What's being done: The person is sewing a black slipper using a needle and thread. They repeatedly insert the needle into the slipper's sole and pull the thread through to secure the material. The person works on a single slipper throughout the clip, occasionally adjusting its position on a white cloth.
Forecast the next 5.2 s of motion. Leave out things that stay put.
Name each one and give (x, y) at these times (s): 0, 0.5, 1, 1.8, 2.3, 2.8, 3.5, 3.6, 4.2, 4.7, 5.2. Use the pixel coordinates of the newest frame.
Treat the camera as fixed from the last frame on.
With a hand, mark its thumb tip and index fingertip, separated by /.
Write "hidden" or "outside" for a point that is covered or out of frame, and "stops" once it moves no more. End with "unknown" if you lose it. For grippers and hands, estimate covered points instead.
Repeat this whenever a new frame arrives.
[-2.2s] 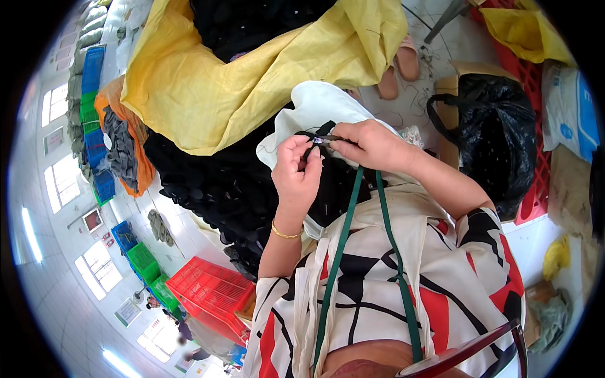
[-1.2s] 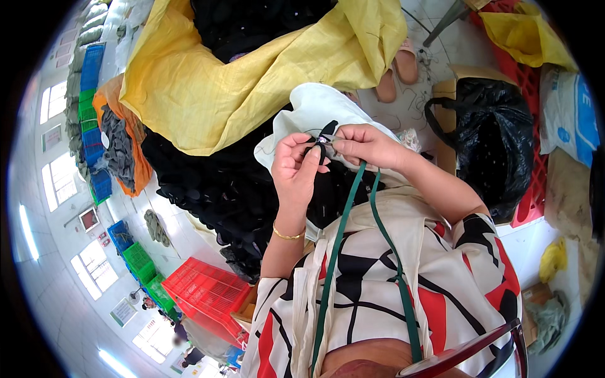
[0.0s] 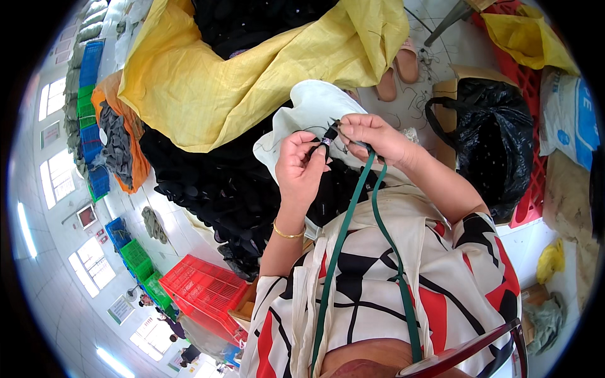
black bow with rhinestone: (325, 141) (313, 141) (316, 152) (309, 189) (309, 190) (312, 192) (312, 187) (313, 188) (313, 190) (312, 188) (308, 182)
small metal scissors on green strap: (352, 141) (378, 149) (398, 156) stops
sewing needle with black thread: hidden hidden hidden (316, 184) (315, 187) (318, 187) (311, 186) (314, 181) (335, 148) (357, 114) (408, 55)
left hand: (321, 148)/(312, 135) (309, 147)/(304, 137) (314, 158)/(309, 153) (310, 194)/(306, 185) (310, 193)/(308, 186) (313, 193)/(311, 188) (317, 191)/(315, 185) (319, 190)/(317, 185) (321, 190)/(319, 185) (316, 185)/(311, 179) (313, 183)/(312, 178)
right hand: (341, 133)/(347, 144) (366, 104)/(362, 103) (322, 154)/(324, 154) (328, 182)/(320, 179) (324, 184)/(319, 185) (321, 188)/(323, 190) (317, 184)/(317, 179) (317, 188)/(312, 185) (318, 191)/(314, 188) (361, 80)/(357, 91) (422, 28)/(418, 32)

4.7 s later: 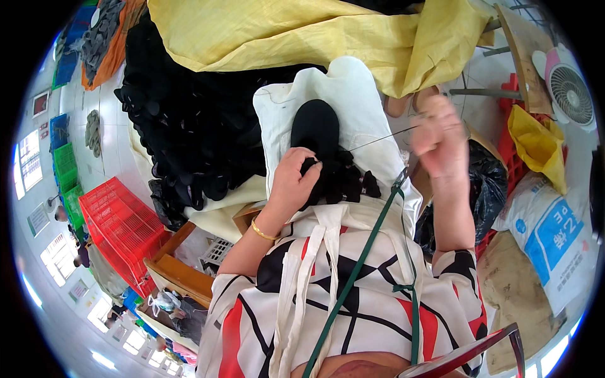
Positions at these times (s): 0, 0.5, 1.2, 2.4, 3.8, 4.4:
black slipper: (316, 137) (316, 137) (312, 132) (309, 128) (306, 130) (300, 115)
black bow with rhinestone: (311, 165) (305, 157) (318, 149) (317, 152) (320, 156) (319, 160)
sewing needle with black thread: (416, 126) (467, 104) (316, 126) (320, 130) (305, 130) hidden
left hand: (318, 164)/(314, 156) (311, 159)/(310, 154) (311, 135)/(312, 141) (306, 134)/(311, 145) (314, 139)/(317, 147) (313, 148)/(303, 143)
right hand: (440, 103)/(431, 108) (494, 97)/(487, 96) (328, 130)/(326, 127) (331, 133)/(326, 128) (317, 131)/(318, 124) (345, 108)/(342, 125)

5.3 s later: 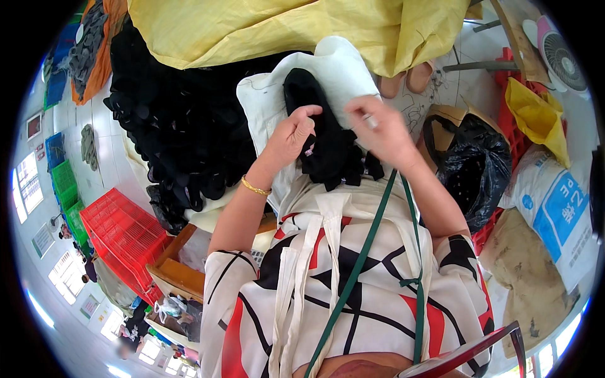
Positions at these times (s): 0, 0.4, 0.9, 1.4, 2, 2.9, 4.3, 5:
black slipper: (309, 113) (308, 113) (308, 113) (308, 113) (308, 113) (308, 113) (304, 118) (303, 127)
black bow with rhinestone: (310, 148) (314, 144) (310, 150) (312, 149) (314, 149) (332, 146) (316, 158) (310, 175)
sewing needle with black thread: hidden (323, 113) (337, 126) (321, 150) (322, 150) hidden hidden (308, 173)
left hand: (312, 119)/(319, 114) (309, 137)/(306, 142) (304, 148)/(310, 146) unknown
right hand: (352, 116)/(351, 109) (320, 132)/(330, 132) (341, 130)/(338, 128) (332, 157)/(326, 151) (332, 156)/(325, 151) (335, 153)/(332, 152) (315, 143)/(319, 141) (330, 155)/(329, 160)

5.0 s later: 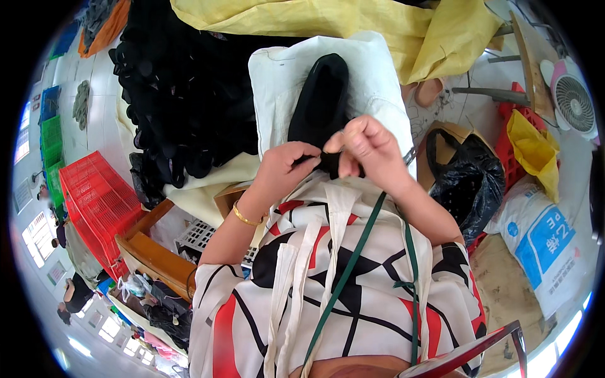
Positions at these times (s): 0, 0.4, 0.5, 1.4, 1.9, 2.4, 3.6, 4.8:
sewing needle with black thread: (324, 150) (467, 132) (494, 138) (324, 154) (324, 153) (321, 153) hidden (344, 75)
left hand: (314, 159)/(315, 152) (308, 162)/(309, 156) (308, 161)/(308, 156) (315, 172)/(317, 164) (316, 170)/(316, 163) (316, 170)/(317, 163) (313, 161)/(314, 153) (316, 155)/(314, 148)
right hand: (352, 134)/(348, 140) (490, 126)/(482, 134) (511, 133)/(506, 139) (338, 157)/(333, 152) (337, 156)/(331, 152) (329, 154)/(327, 149) (305, 138)/(310, 139) (351, 97)/(345, 89)

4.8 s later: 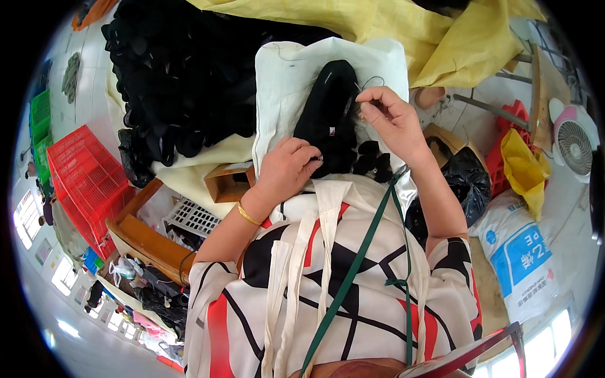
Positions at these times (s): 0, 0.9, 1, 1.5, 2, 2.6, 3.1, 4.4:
sewing needle with black thread: (357, 89) (393, 113) (424, 115) (499, 106) (350, 102) (351, 146) (332, 132) (321, 156)
right hand: (361, 112)/(356, 103) (406, 123)/(401, 107) (454, 104)/(448, 92) (503, 110)/(501, 105) (361, 106)/(360, 92) (363, 170)/(363, 158) (344, 142)/(342, 137) (328, 161)/(330, 156)

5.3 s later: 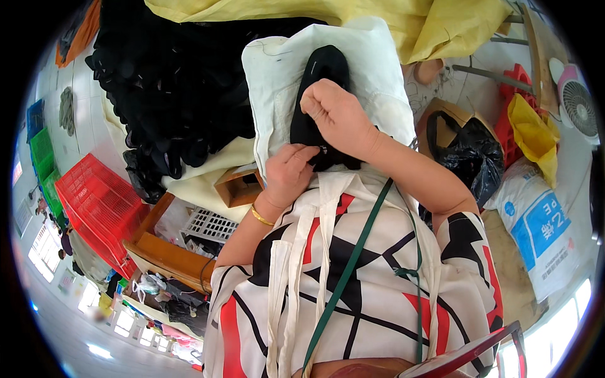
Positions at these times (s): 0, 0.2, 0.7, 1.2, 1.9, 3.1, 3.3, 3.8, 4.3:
black slipper: (317, 94) (313, 98) (318, 100) (317, 96) (312, 103) (303, 118) stops
black bow with rhinestone: (322, 150) (321, 150) (319, 150) (317, 150) (317, 146) (290, 84) (290, 84) (293, 93) (295, 95)
sewing needle with black thread: (303, 111) (318, 101) (314, 111) (311, 120) (313, 73) (391, 80) (363, 62) (300, 68) hidden
left hand: (309, 161)/(316, 150) (314, 157)/(315, 147) (312, 158)/(313, 148) (312, 156)/(311, 146) (315, 153)/(310, 144) (274, 58)/(273, 54) (276, 77)/(264, 82) (289, 101)/(279, 94) (292, 104)/(283, 97)
right hand: (306, 99)/(313, 107) (319, 81)/(320, 98) (360, 90)/(348, 85) (331, 131)/(333, 128) (314, 88)/(328, 95) (398, 83)/(401, 82) (364, 70)/(366, 62) (305, 96)/(301, 84) (302, 96)/(301, 86)

